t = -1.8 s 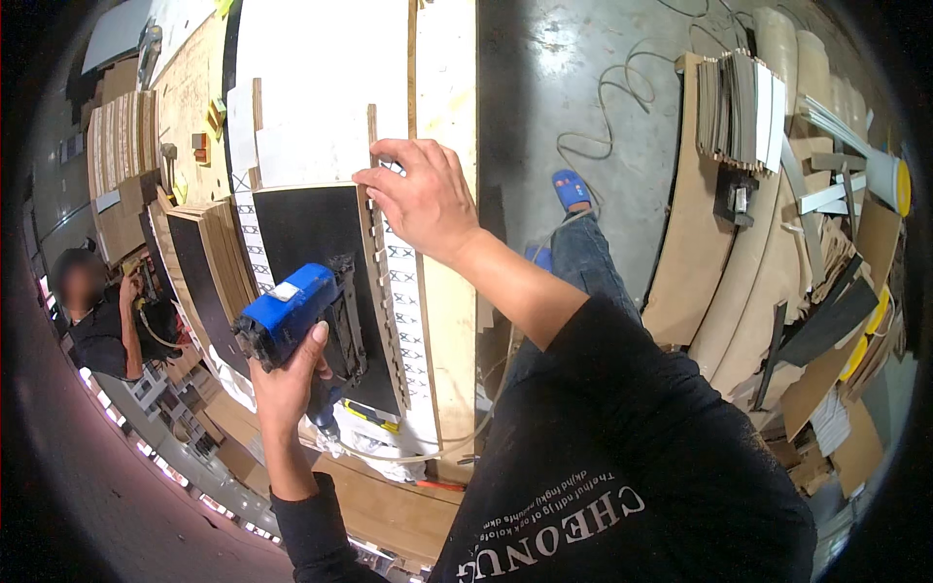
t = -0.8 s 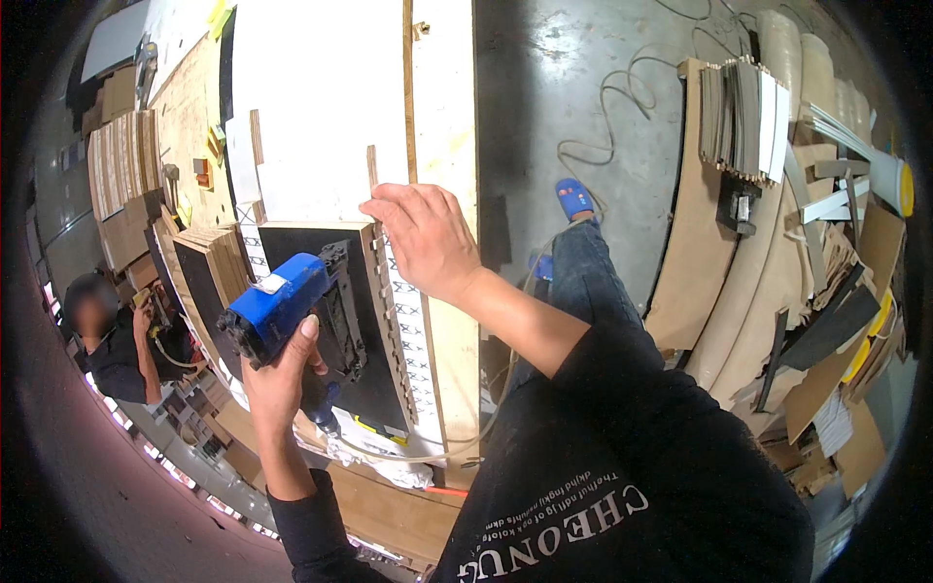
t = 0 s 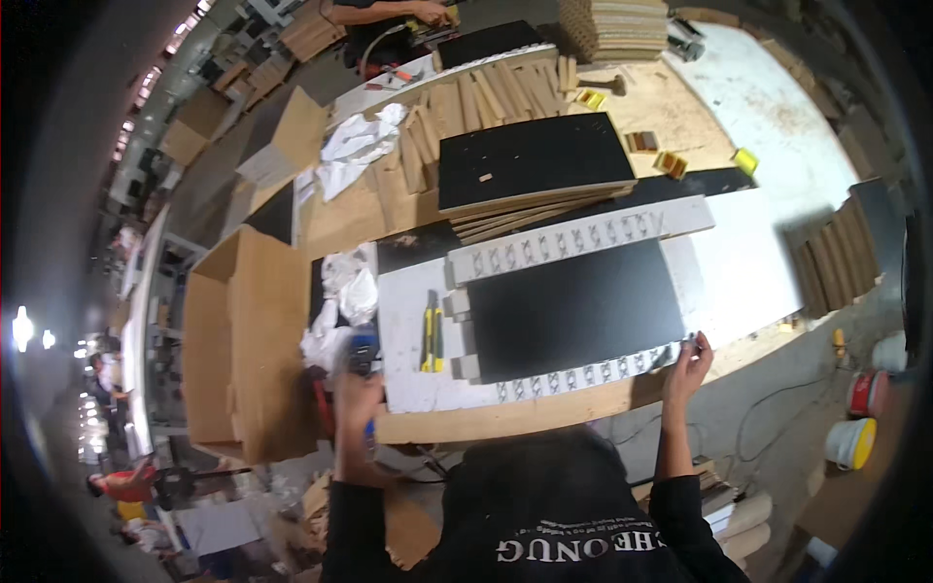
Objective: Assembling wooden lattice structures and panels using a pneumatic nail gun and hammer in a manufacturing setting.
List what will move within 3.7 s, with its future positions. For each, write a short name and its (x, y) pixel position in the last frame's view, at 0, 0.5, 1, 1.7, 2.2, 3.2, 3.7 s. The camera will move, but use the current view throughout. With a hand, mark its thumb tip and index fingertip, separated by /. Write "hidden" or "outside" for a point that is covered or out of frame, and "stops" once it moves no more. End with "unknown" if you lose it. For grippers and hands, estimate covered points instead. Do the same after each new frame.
black-backed slatted wooden panel: (574, 310) (571, 317) (568, 312) (568, 367) (573, 417) (591, 319) (616, 359)
left hand: (377, 377)/(363, 361) (376, 359)/(334, 353) (502, 359)/(469, 340) (496, 417)/(463, 399) (488, 459)/(484, 454) (489, 368)/(474, 350) (517, 426)/(512, 404)
right hand: (687, 345)/(700, 333) (660, 303)/(681, 287) (652, 303)/(668, 277) (659, 366)/(676, 332) (665, 403)/(675, 387) (719, 299)/(714, 263) (719, 364)/(720, 340)

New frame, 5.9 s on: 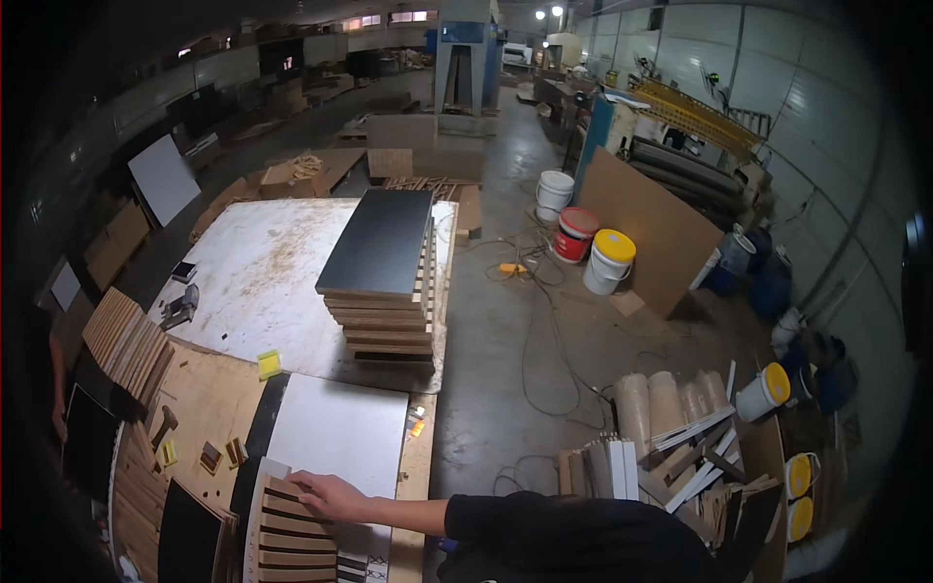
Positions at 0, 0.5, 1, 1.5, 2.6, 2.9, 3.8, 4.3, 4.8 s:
black-backed slatted wooden panel: (296, 542) (299, 558) (302, 557) outside outside outside (302, 457) (312, 430) (320, 414)
orange-handled claw hammer: hidden hidden hidden hidden hidden hidden hidden outside (240, 519)
right hand: (310, 493)/(297, 474) (294, 519)/(279, 496) (293, 519)/(285, 501) (318, 509)/(317, 495) (340, 508)/(327, 472) (322, 562)/(270, 507) (317, 459)/(313, 436) (321, 429)/(313, 414) (288, 466)/(279, 443)

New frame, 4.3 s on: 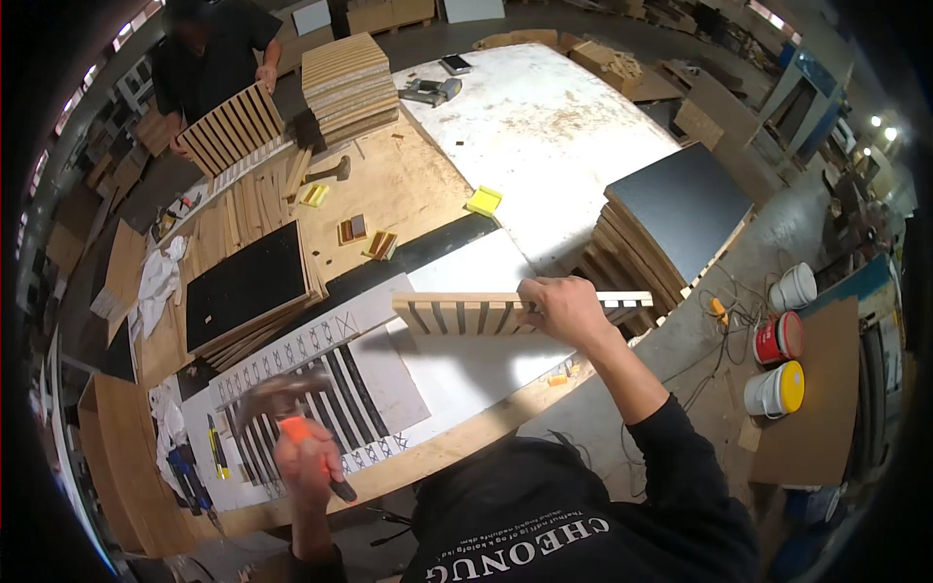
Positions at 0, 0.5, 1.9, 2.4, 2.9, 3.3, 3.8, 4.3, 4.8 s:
black-backed slatted wooden panel: (513, 309) (535, 305) (553, 303) (511, 300) (509, 308) (511, 310) (512, 309) (507, 307) (505, 311)
orange-handled claw hammer: (297, 430) (366, 330) (512, 264) (428, 270) (433, 276) (449, 287) (463, 276) (430, 272) (428, 273)
left hand: (307, 434)/(322, 435) (371, 356)/(369, 354) (504, 290)/(513, 272) (431, 288)/(417, 293) (438, 300)/(426, 292) (440, 311)/(428, 308) (453, 301)/(446, 288) (423, 297)/(416, 279) (419, 299)/(409, 283)
right hand: (524, 318)/(533, 301) (459, 316)/(475, 291) (588, 334)/(597, 293) (522, 310)/(535, 282) (483, 301)/(503, 302) (480, 301)/(502, 299) (492, 310)/(518, 307) (487, 305)/(509, 290) (444, 291)/(468, 288)

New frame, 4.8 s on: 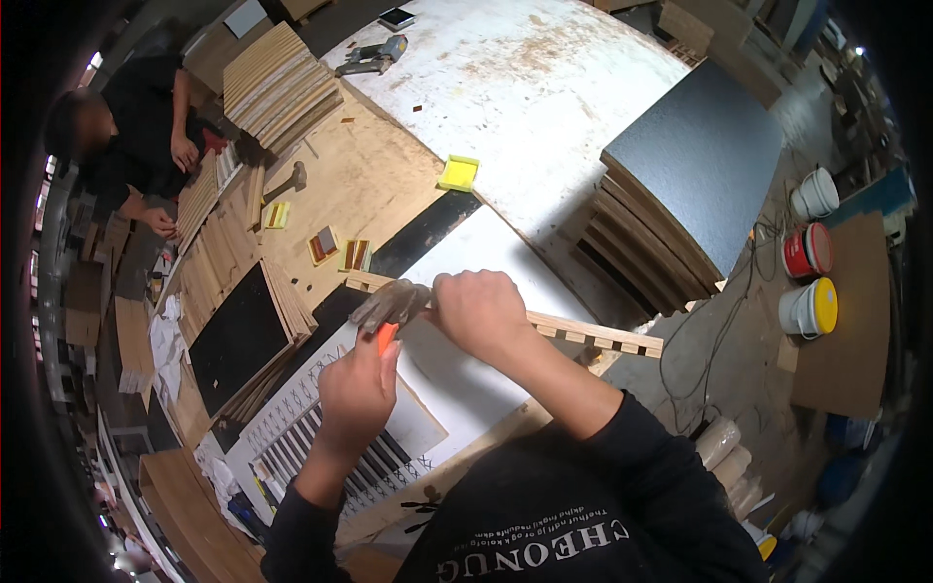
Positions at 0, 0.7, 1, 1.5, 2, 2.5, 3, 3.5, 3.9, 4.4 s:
orange-handled claw hammer: (385, 338) (348, 331) (369, 328) (335, 323) (305, 318) (323, 317) (344, 329) (381, 338) (395, 345) (436, 357)
left hand: (391, 352)/(375, 334) (356, 341)/(349, 324) (371, 341)/(361, 320) (343, 332)/(328, 307) (323, 327)/(305, 308) (325, 326)/(312, 307) (353, 338)/(336, 312) (387, 353)/(375, 324) (403, 356)/(396, 333) (440, 371)/(423, 353)
right hand: (426, 316)/(454, 304) (431, 311)/(456, 302) (430, 312)/(457, 301) (428, 311)/(457, 301) (437, 308)/(458, 302) (431, 309)/(456, 301) (472, 332)/(486, 294) (634, 360)/(640, 332) (623, 361)/(618, 334) (618, 367)/(610, 338)

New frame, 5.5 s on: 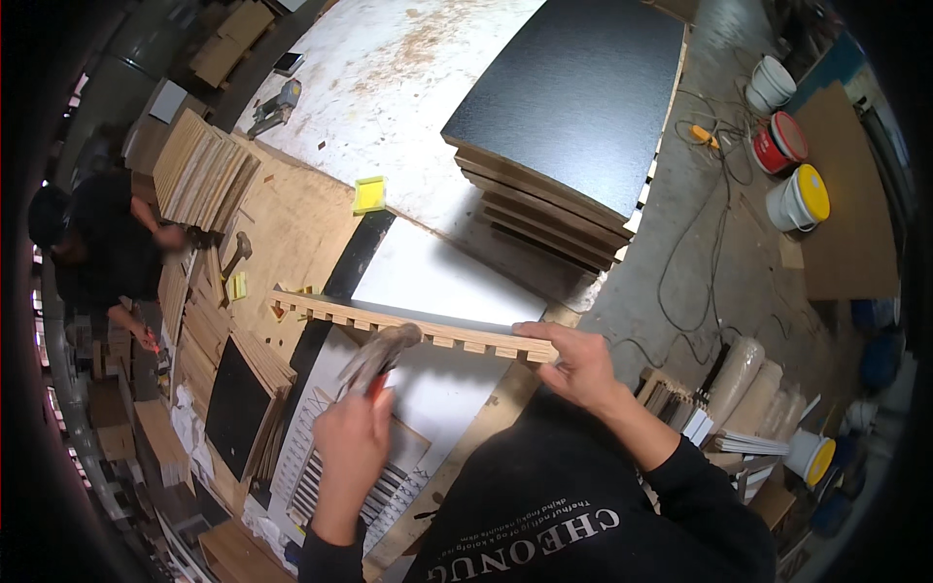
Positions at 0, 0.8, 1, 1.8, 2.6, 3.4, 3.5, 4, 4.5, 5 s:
black-backed slatted wooden panel: (413, 328) (390, 323) (391, 322) (387, 320) (398, 310) (354, 516) (349, 530) (343, 561) (336, 530) (339, 494)
orange-handled claw hammer: (378, 385) (399, 386) (398, 412) (418, 417) (325, 443) (320, 466) stops
left hand: (380, 398)/(362, 381) (414, 398)/(401, 391) (424, 407)/(412, 404) (455, 415)/(443, 404) (328, 461)/(306, 449) outside/(295, 573) outside/(296, 582) outside (323, 499)/(310, 455) (324, 488)/(313, 441)
right hand: (539, 357)/(524, 329) (507, 357)/(495, 327) (509, 358)/(494, 326) (507, 358)/(490, 326) (479, 328)/(481, 291) (444, 483)/(409, 427) (439, 496)/(402, 439) (414, 512)/(375, 479) outside (355, 557)/(332, 508)

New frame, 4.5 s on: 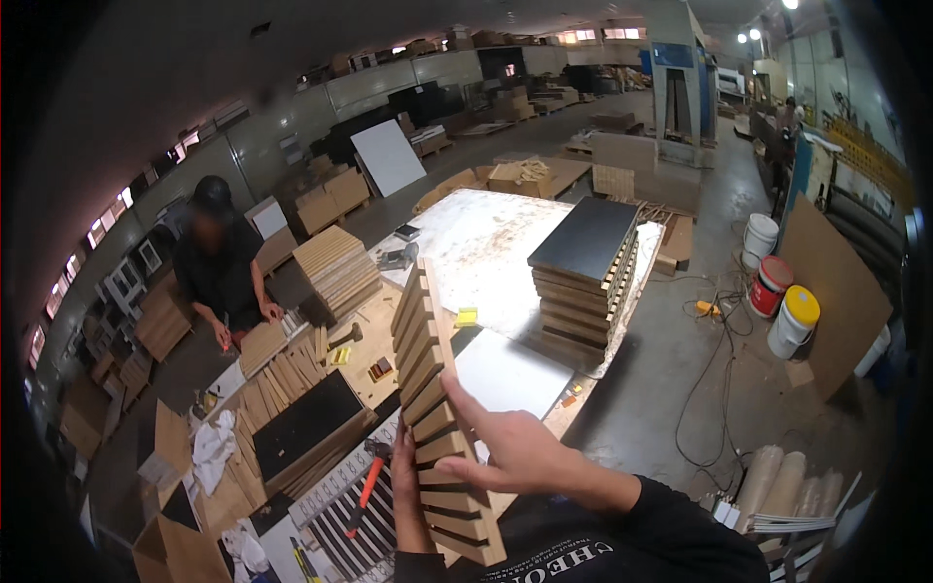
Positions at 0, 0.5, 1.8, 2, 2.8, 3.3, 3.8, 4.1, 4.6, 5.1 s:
black-backed slatted wooden panel: (436, 408) (433, 415) (470, 430) (502, 416) (490, 387) (476, 393) (479, 393) (478, 393) (512, 382) (483, 370)
orange-handled claw hammer: (369, 484) (369, 484) (369, 484) (369, 484) (412, 406) (440, 379) (448, 379) (449, 382) (397, 423) (369, 449)
left hand: (408, 432)/(407, 409) (404, 438)/(406, 413) (444, 448)/(443, 428) (470, 444)/(460, 427) (421, 417)/(420, 413) (440, 396)/(435, 389) (444, 401)/(440, 395) (446, 406)/(439, 401) (388, 447)/(365, 427) (438, 356)/(410, 333)
right hand: (444, 462)/(455, 372) (454, 405)/(450, 378) (471, 419)/(481, 399) (517, 413)/(510, 390) (492, 394)/(496, 361) (472, 403)/(479, 363) (475, 402)/(481, 363) (475, 402)/(481, 362) (527, 387)/(525, 351) (538, 373)/(533, 330)

